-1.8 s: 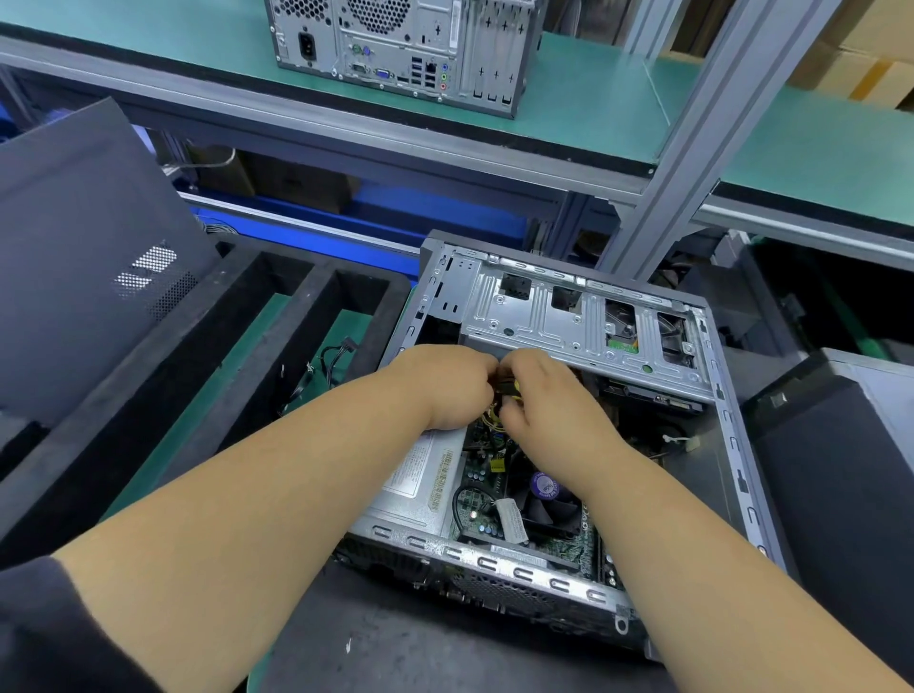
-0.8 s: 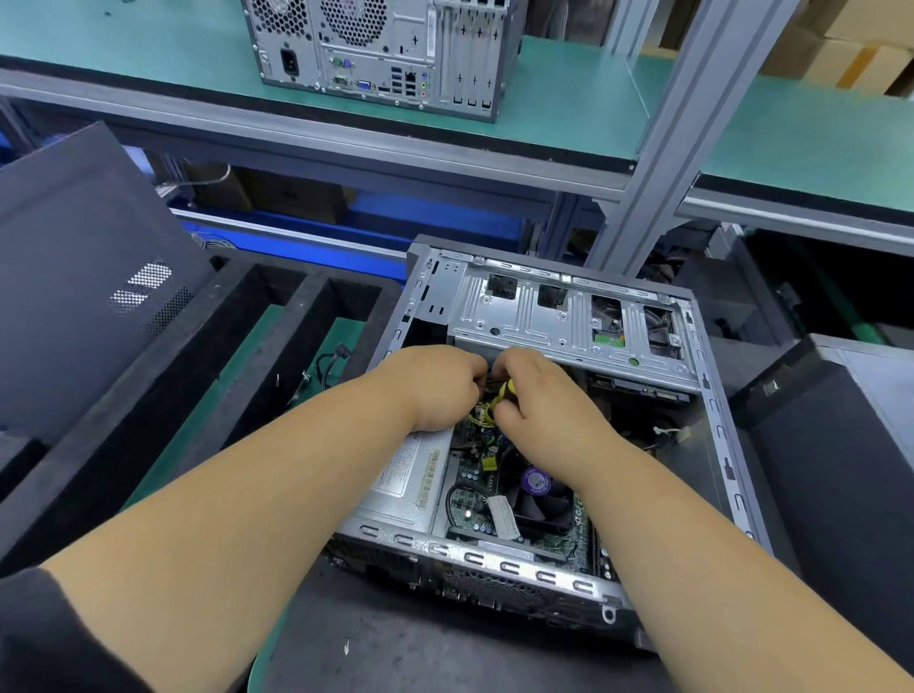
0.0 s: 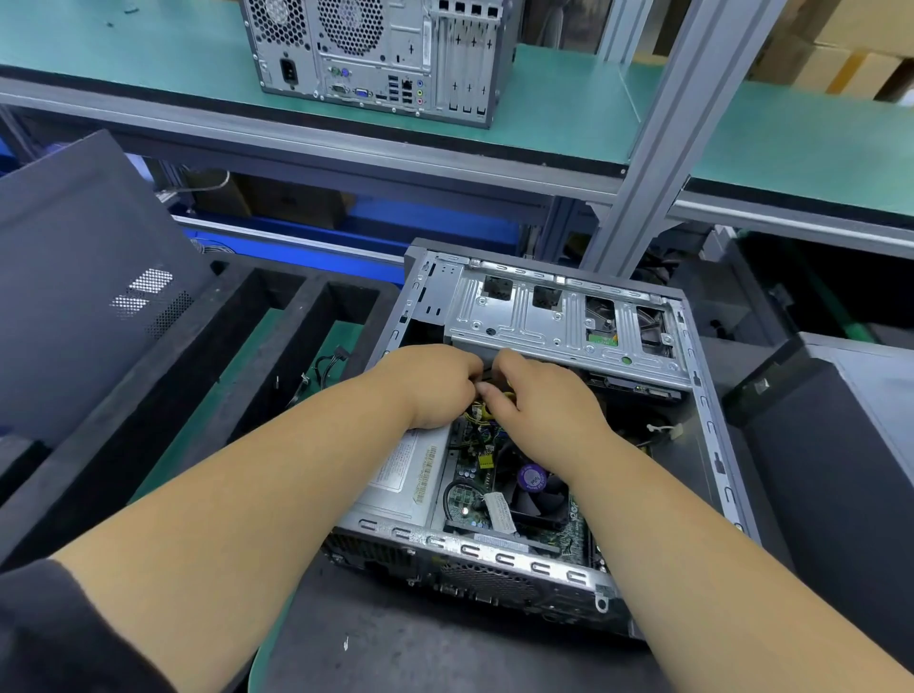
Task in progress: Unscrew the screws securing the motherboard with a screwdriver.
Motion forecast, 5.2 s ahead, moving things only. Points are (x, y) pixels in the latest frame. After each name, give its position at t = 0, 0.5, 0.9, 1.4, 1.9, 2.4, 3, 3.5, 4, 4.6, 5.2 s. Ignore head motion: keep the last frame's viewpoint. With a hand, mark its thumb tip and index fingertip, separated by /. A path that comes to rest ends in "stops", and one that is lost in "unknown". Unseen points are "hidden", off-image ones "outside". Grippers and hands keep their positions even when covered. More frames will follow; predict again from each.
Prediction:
left hand: (465, 381)/(470, 392) (463, 382)/(468, 394) (464, 381)/(468, 394) (464, 381)/(470, 394) (453, 396)/(454, 406) (450, 394)/(443, 411) stops

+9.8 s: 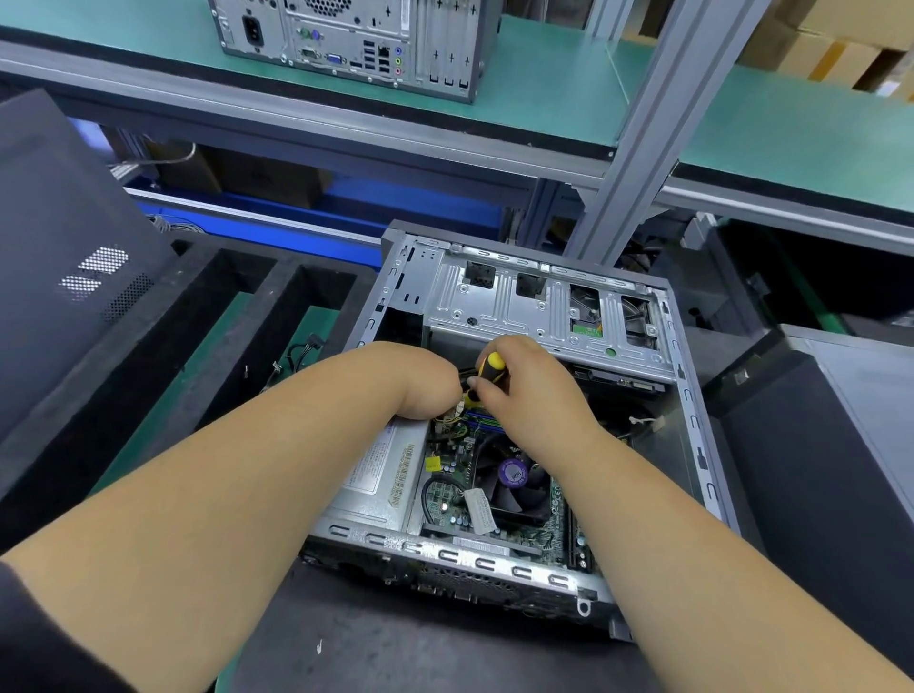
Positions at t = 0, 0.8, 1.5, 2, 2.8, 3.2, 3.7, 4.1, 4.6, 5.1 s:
yellow and black screwdriver: (486, 374) (481, 379) (521, 356) (553, 312) (477, 354) (491, 353) (484, 370) (496, 375) (490, 370) (482, 370)
left hand: (429, 387)/(420, 405) (428, 390)/(419, 404) (439, 390)/(438, 401) (464, 374)/(464, 367) (227, 405)/(253, 399) (272, 333)/(292, 329) (431, 362)/(436, 372) (427, 388)/(426, 386) (405, 415)/(424, 398) (419, 408)/(427, 390)
right hand: (470, 379)/(481, 370) (468, 383)/(476, 367) (514, 349)/(524, 339) (555, 295)/(569, 295) (482, 353)/(486, 349) (491, 355)/(501, 350) (480, 373)/(488, 360) (488, 373)/(496, 363) (485, 368)/(492, 357) (482, 372)/(489, 361)

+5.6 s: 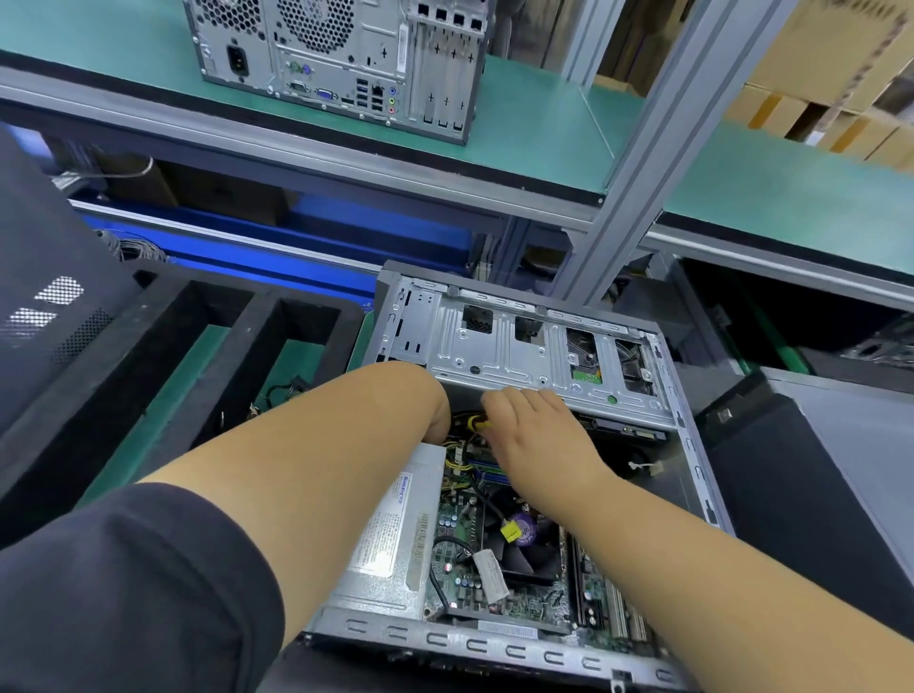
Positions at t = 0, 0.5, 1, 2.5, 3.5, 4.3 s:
yellow and black screwdriver: (477, 424) (461, 415) (467, 413) stops
left hand: (410, 447)/(400, 447) (421, 436)/(412, 431) (414, 440)/(415, 429) (409, 443)/(405, 437) (413, 433)/(401, 430) (419, 430)/(412, 428)
right hand: (498, 434)/(499, 417) (467, 425)/(478, 411) (484, 417)/(476, 399) (465, 399)/(480, 383) (464, 407)/(480, 390) (454, 410)/(468, 394)

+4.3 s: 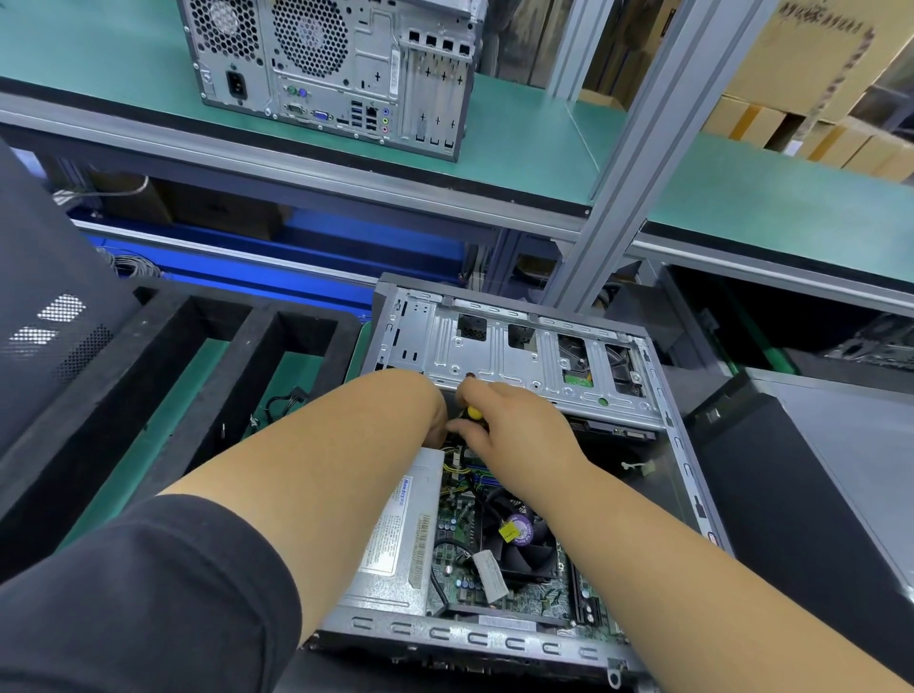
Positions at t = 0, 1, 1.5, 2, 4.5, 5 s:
right hand: (451, 415)/(464, 399) (473, 419)/(469, 402) (479, 431)/(477, 413) (472, 433)/(471, 419) (466, 445)/(460, 425) (455, 441)/(454, 410)

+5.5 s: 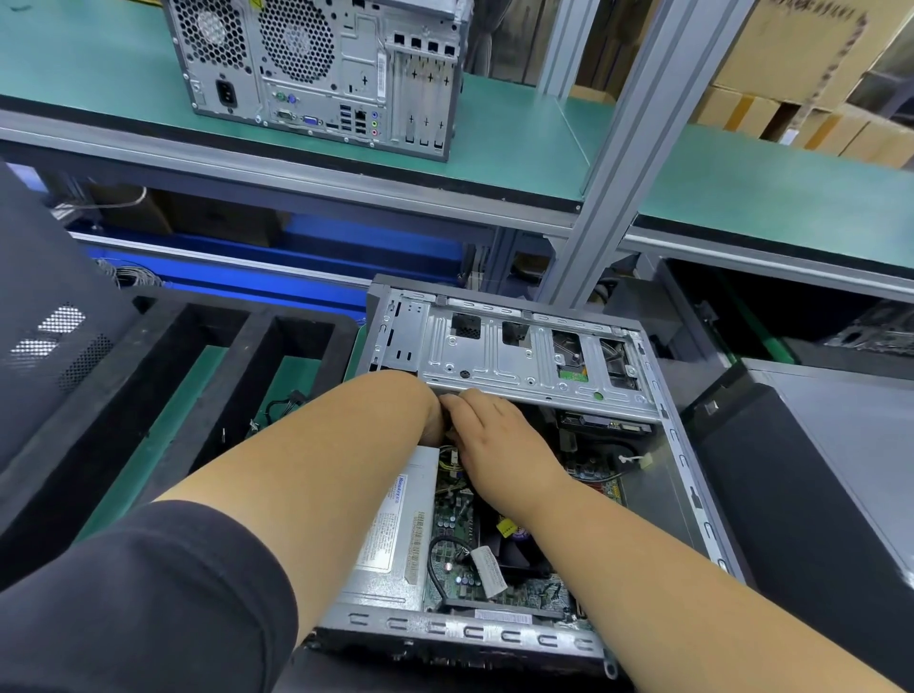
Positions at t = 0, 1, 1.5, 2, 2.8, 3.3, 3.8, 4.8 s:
right hand: (463, 439)/(448, 401) (475, 445)/(457, 421) (463, 441)/(453, 418) (486, 460)/(463, 437) (505, 435)/(499, 420) (504, 435)/(499, 418) (499, 436)/(493, 418) (509, 433)/(505, 414)

